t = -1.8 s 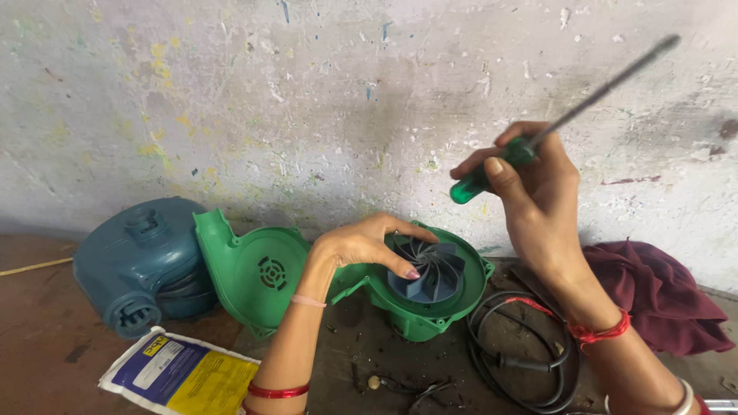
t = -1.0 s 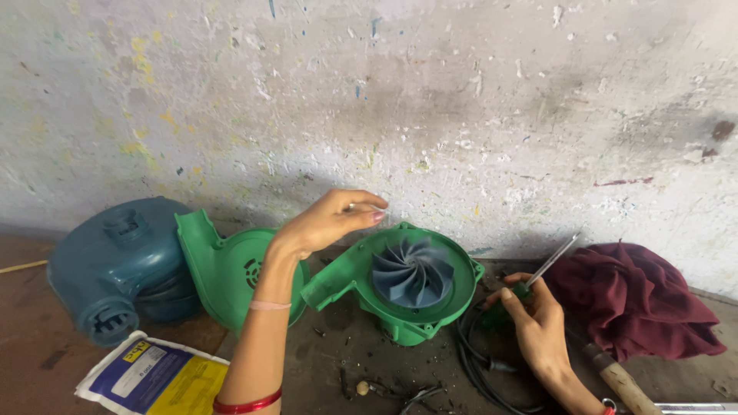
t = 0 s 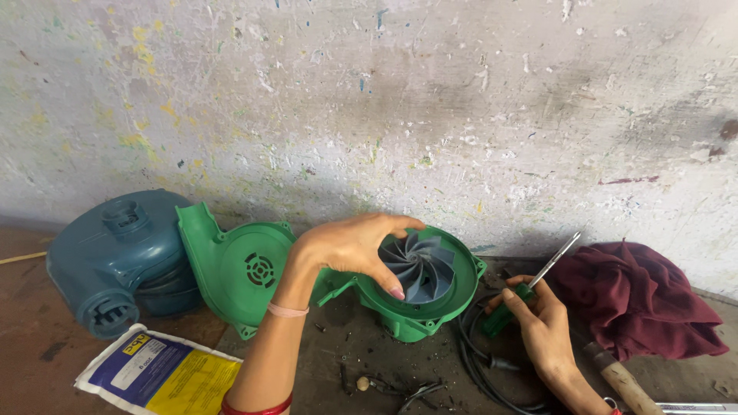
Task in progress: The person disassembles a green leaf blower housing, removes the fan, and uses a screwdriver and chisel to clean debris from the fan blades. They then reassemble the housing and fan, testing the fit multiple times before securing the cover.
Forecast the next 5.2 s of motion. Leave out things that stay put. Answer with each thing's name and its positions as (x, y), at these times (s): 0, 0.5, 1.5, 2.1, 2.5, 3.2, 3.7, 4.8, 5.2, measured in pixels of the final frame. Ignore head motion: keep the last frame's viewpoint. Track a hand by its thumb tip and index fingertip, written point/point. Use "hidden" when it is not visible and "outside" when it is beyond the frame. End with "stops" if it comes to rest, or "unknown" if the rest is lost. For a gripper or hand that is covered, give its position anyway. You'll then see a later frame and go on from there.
green-handled screwdriver: (529, 286) (529, 286) (528, 286) (528, 286) (527, 286) (527, 286) (527, 286) (571, 279) (549, 276)
left hand: (394, 297)/(421, 225) (392, 224)/(388, 205) (412, 267)/(408, 214) (386, 219)/(372, 199) (410, 302)/(420, 226) (402, 291)/(415, 229) (397, 294)/(422, 242) (406, 282)/(397, 216) (393, 264)/(392, 223)
right hand: (509, 292)/(508, 283) (508, 292)/(507, 284) (507, 292)/(507, 285) (506, 292)/(507, 284) (506, 294)/(506, 285) (505, 294)/(506, 285) (505, 294)/(506, 285) (538, 283)/(546, 267) (523, 284)/(530, 267)

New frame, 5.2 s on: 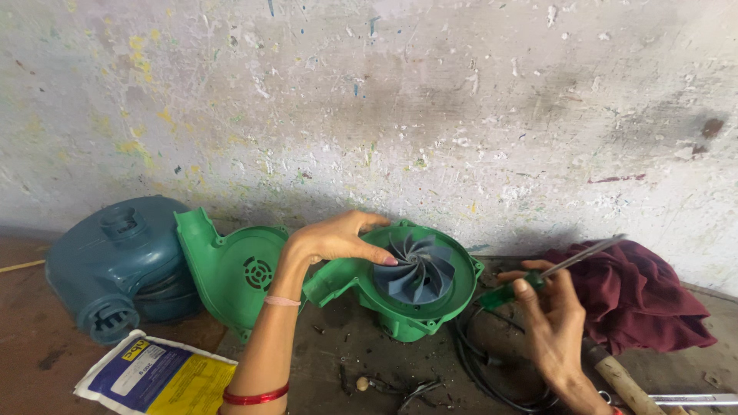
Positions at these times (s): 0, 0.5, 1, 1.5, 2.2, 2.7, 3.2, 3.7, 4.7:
green-handled screwdriver: (544, 274) (478, 205) (493, 191) (465, 203) (453, 205) (444, 204) (522, 154) (530, 138) (499, 127)
left hand: (391, 265)/(390, 225) (401, 285)/(418, 235) (408, 282)/(405, 229) (409, 284)/(412, 238) (409, 297)/(415, 242) (416, 292)/(417, 240) (415, 293)/(418, 237) (415, 298)/(419, 240) (416, 290)/(426, 236)
right hand: (519, 282)/(526, 266) (459, 223)/(462, 202) (473, 206)/(474, 187) (445, 223)/(446, 202) (434, 231)/(433, 215) (423, 225)/(420, 204) (433, 191)/(438, 168) (460, 169)/(464, 159) (451, 165)/(454, 151)

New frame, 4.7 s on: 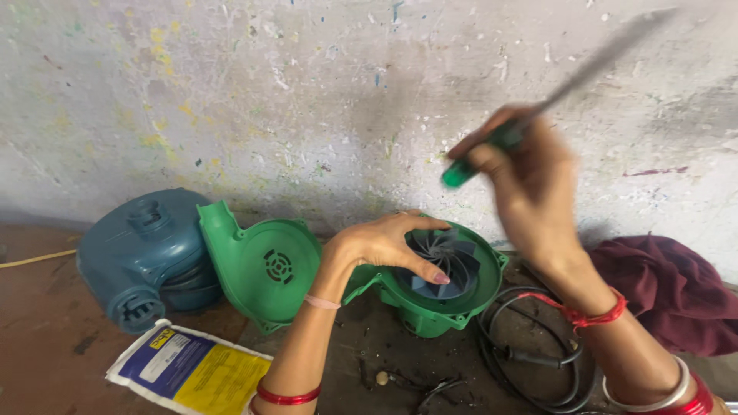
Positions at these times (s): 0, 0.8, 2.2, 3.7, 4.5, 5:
green-handled screwdriver: (530, 116) (481, 179) (547, 170) (493, 192) (488, 187) (519, 176)
left hand: (436, 285)/(446, 229) (419, 247)/(423, 204) (427, 244)/(417, 238) (428, 240)/(410, 227) (426, 239)/(405, 217) (427, 241)/(413, 230)
right hand: (478, 157)/(481, 142) (455, 208)/(456, 190) (490, 193)/(499, 174) (469, 223)/(462, 214) (466, 225)/(462, 211) (476, 208)/(476, 198)

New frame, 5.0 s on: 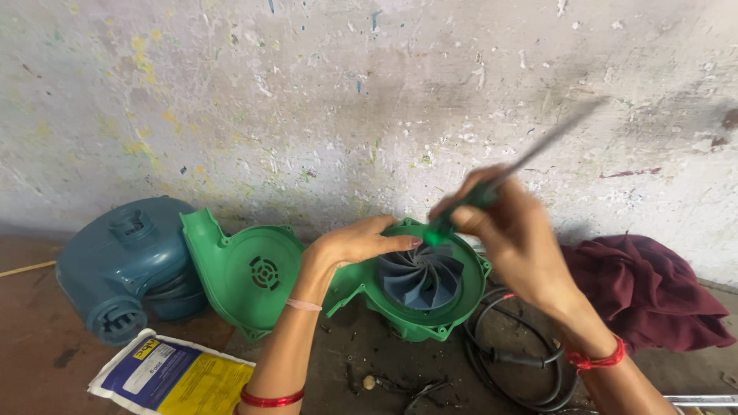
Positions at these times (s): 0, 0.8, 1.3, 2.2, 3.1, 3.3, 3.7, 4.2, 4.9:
green-handled screwdriver: (497, 181) (451, 206) (500, 177) (456, 206) (515, 342) stops
wooden-handled chisel: hidden hidden hidden hidden (588, 334) (584, 335) (604, 304) (491, 179) (565, 132)
left hand: (414, 245)/(400, 234) (415, 246)/(397, 238) (415, 244)/(391, 223) (412, 245)/(398, 227) (414, 242)/(393, 219) (417, 243)/(389, 220) (417, 241)/(390, 221) (418, 240)/(393, 219) (417, 239)/(396, 225)
right hand: (457, 213)/(458, 202) (438, 234)/(440, 221) (452, 208)/(452, 194) (435, 239)/(436, 225) (589, 326)/(602, 320) (589, 352)/(596, 333) (616, 317)/(610, 314) (489, 192)/(471, 188) (503, 165)/(518, 143)

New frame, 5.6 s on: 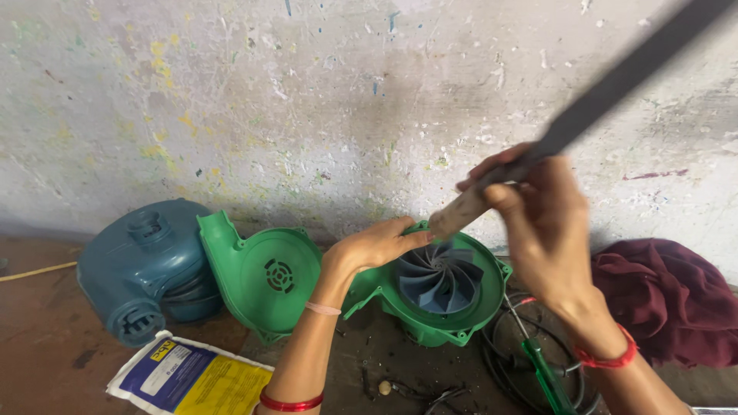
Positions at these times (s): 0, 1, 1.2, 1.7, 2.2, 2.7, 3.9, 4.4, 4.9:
wooden-handled chisel: (559, 135) (551, 147) (515, 151) (526, 149) (521, 146) (528, 151) (515, 162) (511, 158) (602, 99)
left hand: (428, 238)/(410, 233) (425, 238)/(410, 231) (424, 239)/(409, 223) (425, 238)/(405, 240) (429, 237)/(409, 234) (433, 238)/(410, 228) (420, 259)/(402, 227) (436, 311)/(414, 233) (432, 311)/(420, 234)
right hand: (490, 192)/(499, 166) (479, 204)/(472, 188) (465, 209)/(468, 188) (466, 207)/(472, 184) (460, 218)/(463, 192) (469, 213)/(472, 192) (465, 219)/(469, 200) (459, 218)/(471, 196) (524, 147)/(535, 129)

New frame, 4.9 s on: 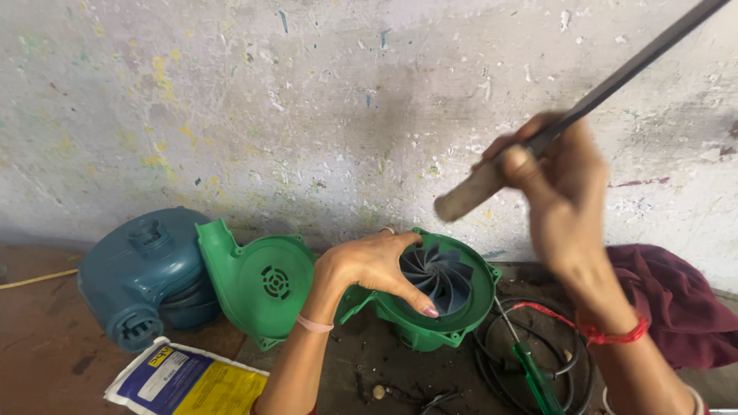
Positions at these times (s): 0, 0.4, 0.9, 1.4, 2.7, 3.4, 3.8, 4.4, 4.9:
wooden-handled chisel: (580, 111) (490, 145) (461, 155) (468, 160) (564, 128) (587, 324) (575, 331) (583, 340) (583, 340)
left hand: (425, 314)/(414, 239) (424, 312)/(413, 236) (410, 315)/(407, 240) (401, 311)/(407, 251) (406, 313)/(410, 244) (385, 284)/(344, 271) (357, 247)/(347, 232) (342, 233)/(336, 233) (295, 247)/(289, 229)
right hand: (509, 156)/(520, 138) (452, 204)/(451, 192) (443, 213)/(444, 197) (445, 222)/(441, 201) (504, 186)/(512, 162) (586, 347)/(599, 331) (573, 334)/(592, 332) (506, 328)/(502, 277) (489, 337)/(492, 294)

